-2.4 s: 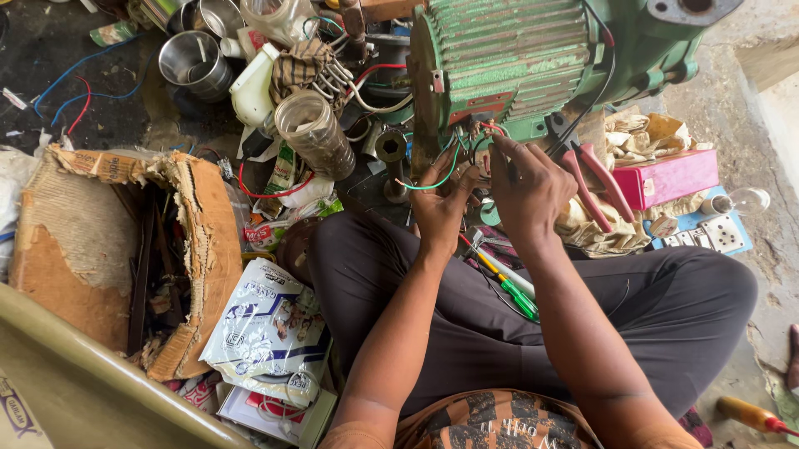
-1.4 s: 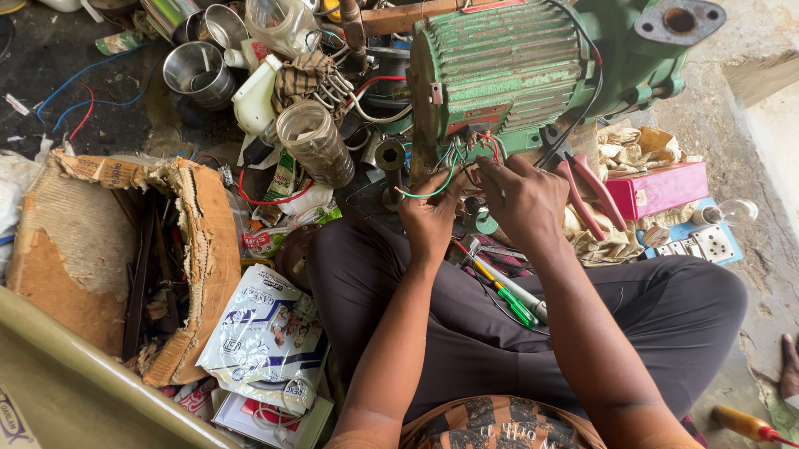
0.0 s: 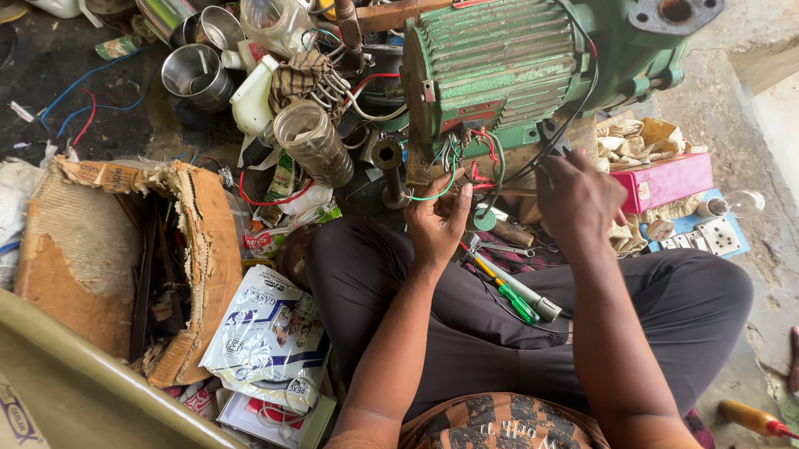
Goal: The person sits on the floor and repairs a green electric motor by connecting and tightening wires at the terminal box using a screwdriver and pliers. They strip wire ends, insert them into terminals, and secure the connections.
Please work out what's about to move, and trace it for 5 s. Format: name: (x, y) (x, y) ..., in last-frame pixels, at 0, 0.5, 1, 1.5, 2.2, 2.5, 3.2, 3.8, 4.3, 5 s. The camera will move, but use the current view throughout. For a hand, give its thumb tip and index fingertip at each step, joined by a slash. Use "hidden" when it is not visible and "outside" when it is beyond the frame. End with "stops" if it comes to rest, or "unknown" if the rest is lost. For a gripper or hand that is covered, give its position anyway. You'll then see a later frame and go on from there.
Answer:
pink-handled pliers: (572, 165) (580, 168) (497, 238) (488, 211) (487, 208) (489, 204) (495, 200) (499, 203) (496, 202) (513, 227)
left hand: (468, 188)/(460, 169) (490, 198)/(465, 152) (483, 190)/(464, 158) (476, 192)/(455, 160) (477, 203)/(465, 155) (485, 202)/(466, 153) (487, 206)/(468, 156) (465, 202)/(456, 173) (464, 203)/(457, 174) (469, 216)/(457, 152)
right hand: (539, 168)/(545, 165) (595, 222)/(587, 171) (518, 285)/(496, 257) (511, 246)/(480, 231) (510, 240)/(476, 216) (509, 240)/(482, 210) (486, 244)/(481, 216) (496, 241)/(493, 208) (484, 245)/(488, 214) (510, 271)/(502, 237)

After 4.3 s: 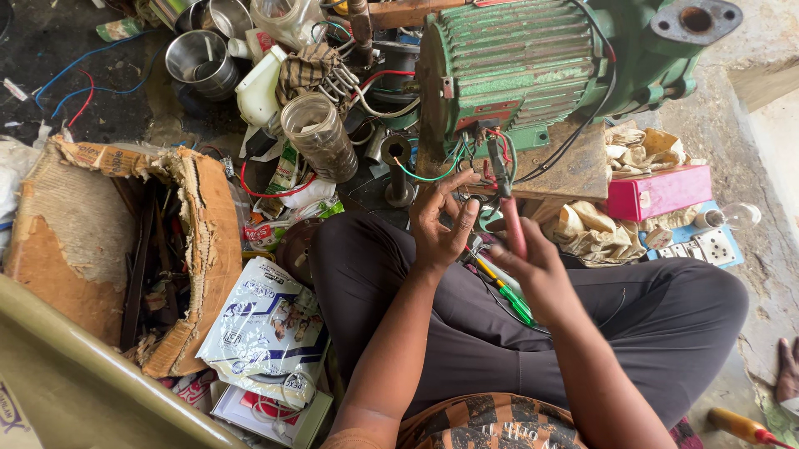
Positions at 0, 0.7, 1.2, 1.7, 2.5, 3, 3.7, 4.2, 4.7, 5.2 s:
pink-handled pliers: (507, 203) (522, 229) (506, 226) (502, 208) (504, 209) (497, 207) (503, 203) stops
left hand: (476, 202)/(470, 173) (483, 216)/(472, 151) (463, 226)/(463, 155) (468, 229)/(465, 157) (479, 246)/(474, 163) (458, 232)/(466, 162) (436, 218)/(459, 160) (450, 219)/(468, 164) stops
right hand: (492, 246)/(497, 214) (516, 273)/(509, 239) (530, 265)/(499, 240) (528, 241)/(490, 215) (528, 250)/(497, 228) (495, 249)/(492, 208) (529, 239)/(506, 229) (532, 237)/(498, 228) (520, 238)/(490, 228) (523, 238)/(497, 231)

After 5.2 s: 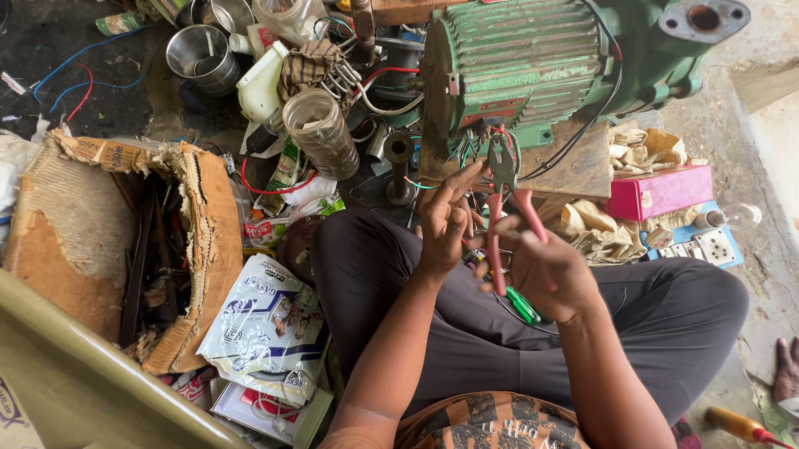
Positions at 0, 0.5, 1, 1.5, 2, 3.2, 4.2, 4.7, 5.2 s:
pink-handled pliers: (508, 202) (504, 204) (501, 205) (506, 204) (539, 245) (595, 246) (588, 247) (585, 247) (579, 247)
left hand: (458, 216)/(476, 163) (458, 214)/(475, 164) (459, 216)/(475, 162) (454, 215)/(474, 163) (500, 224)/(471, 146) (487, 134)/(487, 133) (475, 132)/(482, 146) (477, 137)/(474, 152) (473, 141)/(476, 146)
right hand: (527, 237)/(501, 230) (508, 240)/(489, 228) (491, 239)/(481, 234) (489, 247)/(484, 222) (537, 295)/(516, 255) (571, 272)/(584, 249) (567, 277)/(575, 261) (563, 276)/(572, 259) (559, 276)/(566, 261)

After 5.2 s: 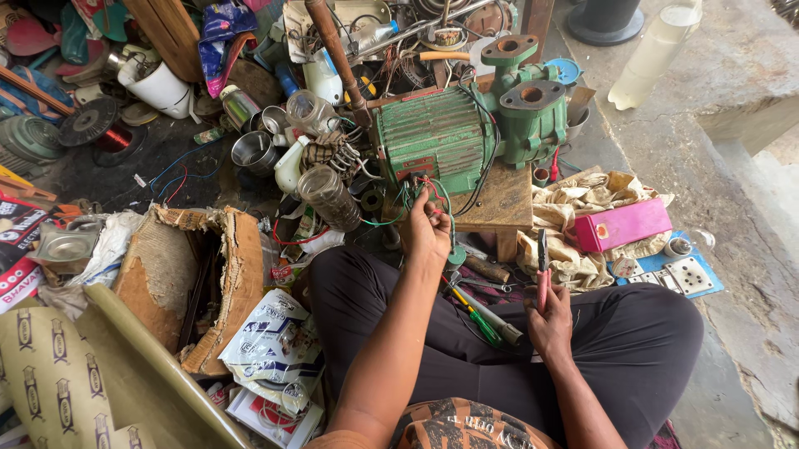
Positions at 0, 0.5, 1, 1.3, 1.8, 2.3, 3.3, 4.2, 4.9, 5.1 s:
left hand: (422, 188)/(426, 192) (418, 194)/(425, 191) (422, 193)/(428, 195) (427, 199)/(431, 187) (441, 205)/(429, 190) (444, 206)/(429, 189) (437, 205)/(427, 189) (424, 188)/(430, 197) (438, 197)/(431, 192) (434, 200)/(432, 194)

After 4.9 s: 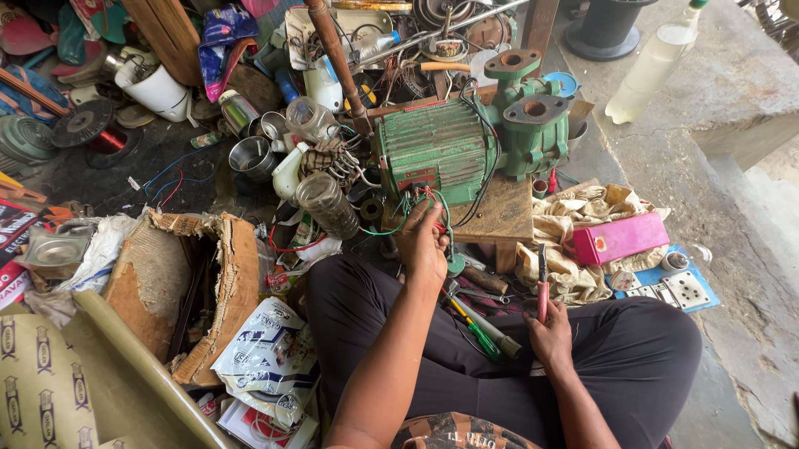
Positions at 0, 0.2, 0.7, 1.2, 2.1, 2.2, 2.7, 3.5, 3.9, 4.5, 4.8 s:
left hand: (439, 206)/(432, 200) (435, 208)/(433, 202) (426, 201)/(422, 195) (429, 199)/(423, 196) (423, 199)/(417, 192) stops
right hand: (526, 312)/(534, 300) (526, 313)/(533, 300) (527, 312)/(530, 300) (526, 314)/(532, 302) (547, 294)/(545, 265) (547, 294)/(543, 267) (538, 295)/(546, 267) stops

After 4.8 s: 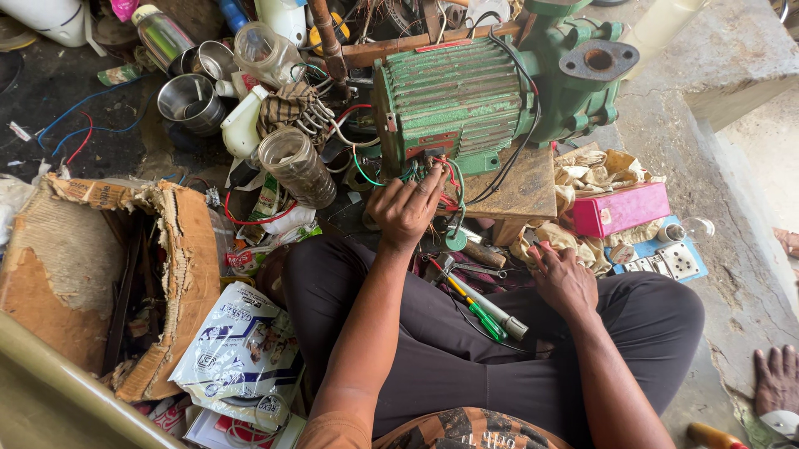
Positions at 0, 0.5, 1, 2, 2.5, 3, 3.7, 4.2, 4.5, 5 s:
left hand: (442, 172)/(438, 165) (447, 173)/(438, 171) (444, 173)/(439, 168) (504, 202)/(501, 192) (504, 205)/(496, 196) (455, 194)/(440, 172) (433, 189)/(404, 187) (438, 185)/(406, 172) (435, 180)/(404, 175) (434, 179)/(405, 175)
right hand: (533, 273)/(544, 243) (534, 273)/(544, 243) (533, 273)/(545, 242) (534, 271)/(543, 245) (535, 272)/(546, 244) (537, 274)/(546, 251) (535, 275)/(545, 256) (535, 274)/(545, 252) (539, 263)/(546, 250) (555, 281)/(547, 249)

